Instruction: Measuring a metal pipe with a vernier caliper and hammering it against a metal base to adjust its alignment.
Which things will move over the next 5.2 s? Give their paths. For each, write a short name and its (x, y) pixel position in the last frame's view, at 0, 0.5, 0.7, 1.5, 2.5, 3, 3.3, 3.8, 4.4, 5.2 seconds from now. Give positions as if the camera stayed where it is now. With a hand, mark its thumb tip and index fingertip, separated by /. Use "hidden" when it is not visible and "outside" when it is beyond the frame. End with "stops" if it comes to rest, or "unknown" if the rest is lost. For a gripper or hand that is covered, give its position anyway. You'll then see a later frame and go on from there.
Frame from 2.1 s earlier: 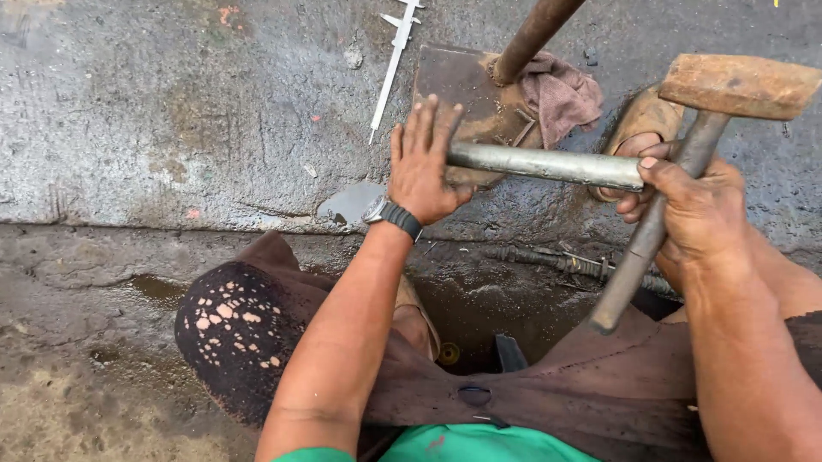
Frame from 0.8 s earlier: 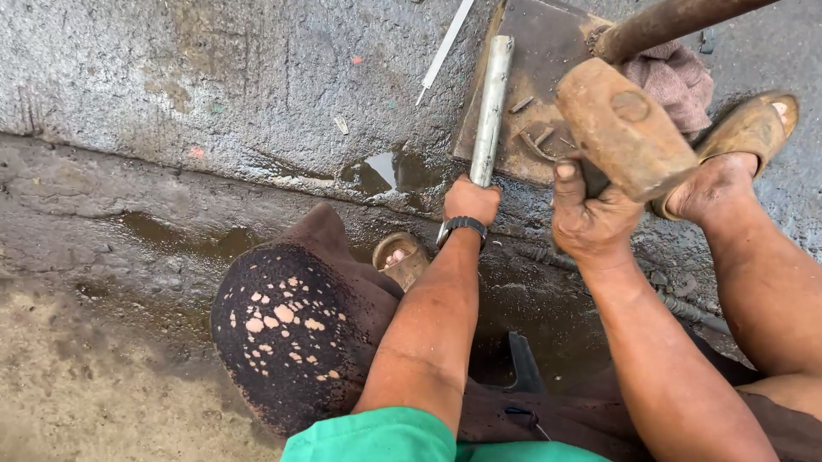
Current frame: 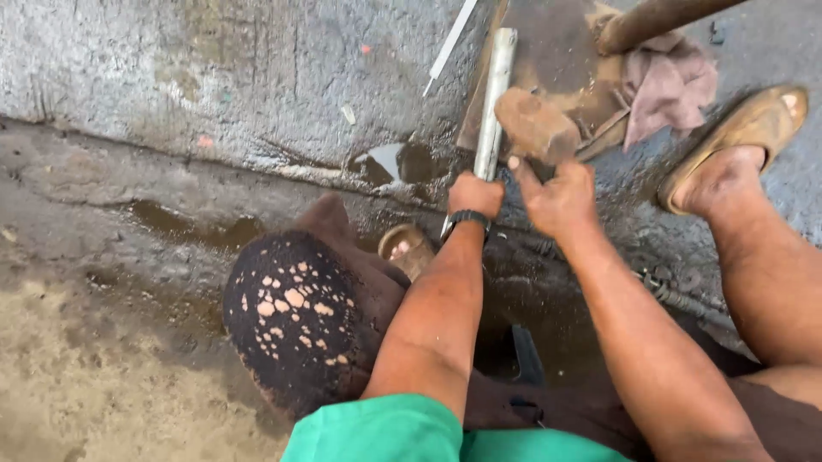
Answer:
gray metal pipe: (491, 128) (487, 140) (485, 144) (488, 153) (487, 171) (483, 175) (486, 175) (479, 179) (475, 176) (479, 152)
rusty sledge hammer: (542, 148) (548, 165) (553, 178) (559, 126) (621, 121) (582, 146) (528, 152) (579, 139) (553, 115) (521, 137)
left hand: (495, 186)/(477, 184) (497, 189)/(475, 183) (497, 188)/(477, 181) (490, 183)/(486, 194) (496, 203)/(479, 203) (494, 204)/(477, 204) (493, 207)/(475, 206) (491, 202)/(472, 198) (495, 195)/(479, 195) (490, 177)/(475, 177)
right hand: (515, 159)/(525, 172) (528, 176)/(537, 186) (542, 181)/(539, 199) (526, 141)/(535, 149) (585, 131)/(563, 139) (553, 154)/(556, 162) (518, 173)/(534, 171) (563, 145)/(556, 153) (547, 119)/(558, 125) (510, 148)/(521, 150)

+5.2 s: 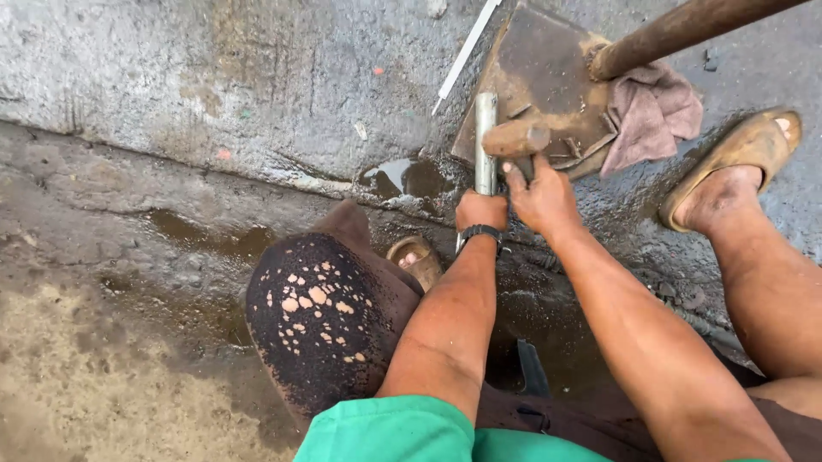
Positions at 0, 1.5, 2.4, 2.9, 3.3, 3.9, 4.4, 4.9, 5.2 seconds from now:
gray metal pipe: (485, 177) (480, 155) (335, 92) (301, 88) (299, 80) (301, 42) (473, 126) (540, 199) (549, 171)
rusty sledge hammer: (521, 160) (563, 263) (528, 263) stops
steel vernier caliper: (473, 38) (473, 38) (493, 6) (495, 7) outside outside outside outside outside
left hand: (496, 201)/(481, 201) (472, 144)/(481, 158) (282, 47)/(344, 55) (252, 57)/(297, 59) (245, 44)/(293, 53) (268, 12)/(291, 34) (443, 101)/(487, 104) (524, 158)/(554, 156) (530, 154)/(551, 159)
right hand: (514, 173)/(525, 176) (547, 248)/(545, 263) (437, 104)/(461, 97) (451, 102)/(477, 103) (457, 89)/(453, 103) (502, 91)/(491, 77) outside (734, 305)/(780, 266) (712, 305)/(735, 272)

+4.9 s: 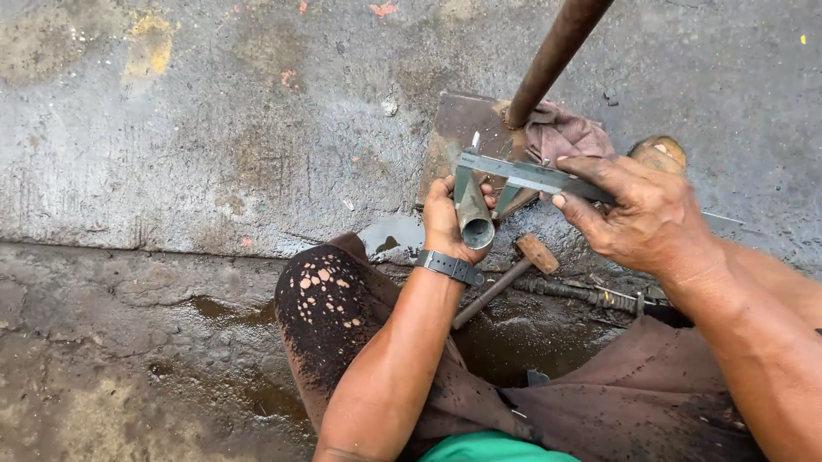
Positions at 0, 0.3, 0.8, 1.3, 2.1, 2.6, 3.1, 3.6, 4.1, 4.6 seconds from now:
gray metal pipe: (471, 205) (470, 186) (474, 185) (473, 185) (471, 193) (464, 188) (466, 184) (463, 182) stops
steel vernier caliper: (559, 182) (553, 198) (551, 197) (557, 200) (604, 157) (585, 182) (560, 206) stops
left hand: (449, 180)/(470, 175) (452, 176)/(470, 179) (463, 183)/(462, 178) (459, 176)/(469, 175) (455, 162)/(466, 164) (449, 167)/(474, 170) (449, 168)/(473, 165) (444, 172)/(475, 160) (441, 172)/(479, 156) (438, 175)/(470, 157)
right hand: (567, 200)/(567, 163) (565, 210)/(553, 177) (564, 209)/(554, 178) (566, 207)/(555, 179) (611, 168)/(622, 133) (579, 191)/(590, 155) (554, 215)/(560, 183) stops

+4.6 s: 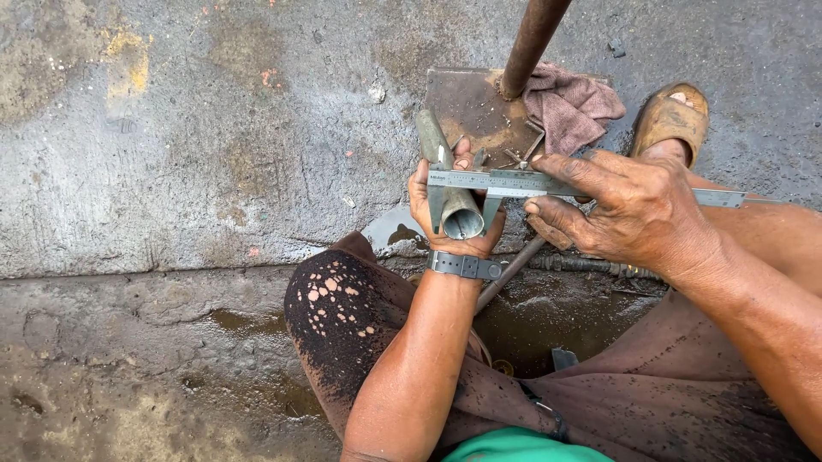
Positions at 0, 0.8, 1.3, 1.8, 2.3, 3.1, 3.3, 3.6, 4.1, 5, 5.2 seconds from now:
gray metal pipe: (443, 167) (458, 182) (530, 193) (491, 202) (484, 199) (457, 212) (456, 213) (451, 212) (458, 221) (462, 205) (458, 207)
rusty sledge hammer: (528, 252) (528, 252) (528, 252) (528, 252) (528, 252) (528, 252) (528, 252) (528, 248) (545, 206) (460, 144) (458, 173)
steel vernier caliper: (550, 185) (516, 171) (604, 158) (632, 141) (648, 153) (662, 130) (655, 134) stops
left hand: (419, 165)/(451, 141) (437, 166)/(464, 170) (533, 213)/(513, 177) (510, 190)/(489, 192) (495, 190)/(466, 195) (461, 196)/(449, 211) (461, 198)/(451, 211) (462, 206)/(444, 208) (459, 202)/(453, 213) (470, 206)/(454, 206) (467, 209)/(450, 209)
right hand: (543, 204)/(546, 164) (510, 209)/(516, 191) (579, 179)/(592, 176) (624, 135)/(628, 136) (642, 158)/(653, 138) (602, 146)/(606, 129) (527, 232)/(529, 239) (514, 255)/(530, 268) (529, 215)/(539, 214) (461, 161)/(472, 157) (466, 189)/(480, 185)

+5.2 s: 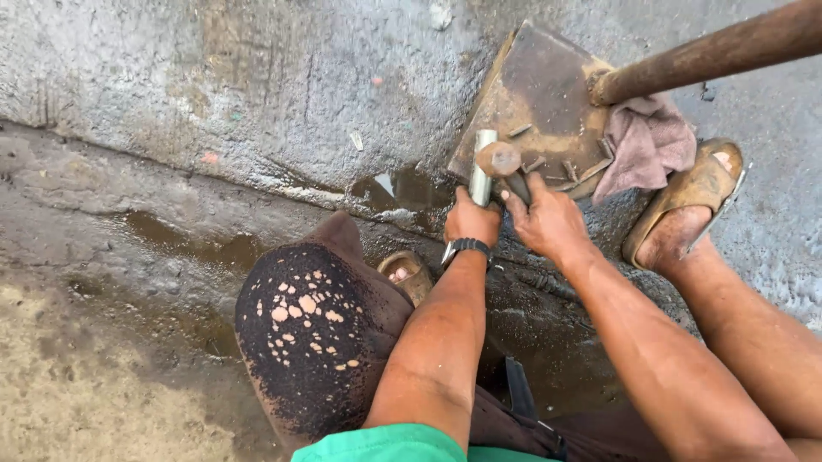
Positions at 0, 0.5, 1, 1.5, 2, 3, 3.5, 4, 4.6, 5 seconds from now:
gray metal pipe: (479, 199) (477, 199) (477, 195) (593, 280) (519, 242) (498, 209) (498, 208) (499, 209) (495, 239) (483, 229)
rusty sledge hammer: (510, 177) (519, 158) (543, 155) (784, 300) (721, 259) (535, 182) (547, 154) (535, 181) (551, 195) (578, 197)
left hand: (490, 208)/(467, 195) (488, 204)/(465, 193) (491, 201)/(466, 186) (613, 281)/(624, 243) (542, 227)/(532, 213) (512, 214)/(497, 209) (510, 215)/(490, 206) (514, 216)/(495, 209) (515, 226)/(499, 214) (511, 221)/(494, 215)
right hand: (509, 199)/(525, 197) (511, 180)/(525, 175) (535, 178)/(546, 182) (757, 315)/(743, 308) (701, 273)/(689, 270) (532, 199)/(542, 202) (534, 174)/(557, 185) (535, 206)/(547, 200) (540, 211)/(551, 214) (568, 201)/(569, 213)

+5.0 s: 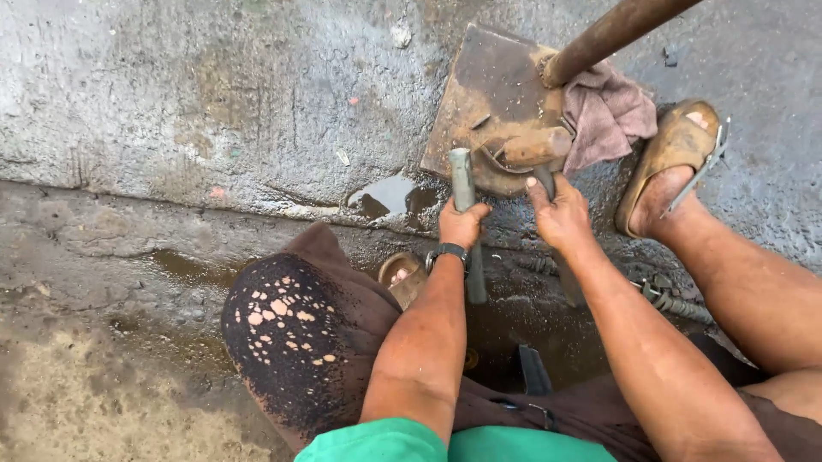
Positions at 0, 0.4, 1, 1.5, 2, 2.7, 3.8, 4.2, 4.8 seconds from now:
gray metal pipe: (467, 221) (536, 231) (544, 271) (495, 191) (465, 195) (473, 196) (476, 221) (475, 221) (466, 218)
rusty sledge hammer: (543, 176) (551, 174) (548, 182) (543, 177) (546, 181) (507, 148) (511, 169) (510, 163) (521, 175)
left hand: (491, 209)/(476, 206) (570, 242)/(554, 197) (574, 277)/(559, 240) (506, 203)/(482, 180) (482, 189)/(457, 193) (483, 197)/(464, 192) (486, 194)/(464, 198) (488, 196)/(465, 197) (481, 196)/(463, 190)
right hand: (534, 181)/(539, 191) (540, 198)/(549, 203) (541, 208)/(549, 206) (536, 198)/(546, 203) (539, 192)/(543, 202) (504, 164)/(515, 172) (502, 177)/(515, 184) (501, 174)/(505, 174) (517, 188)/(519, 196)

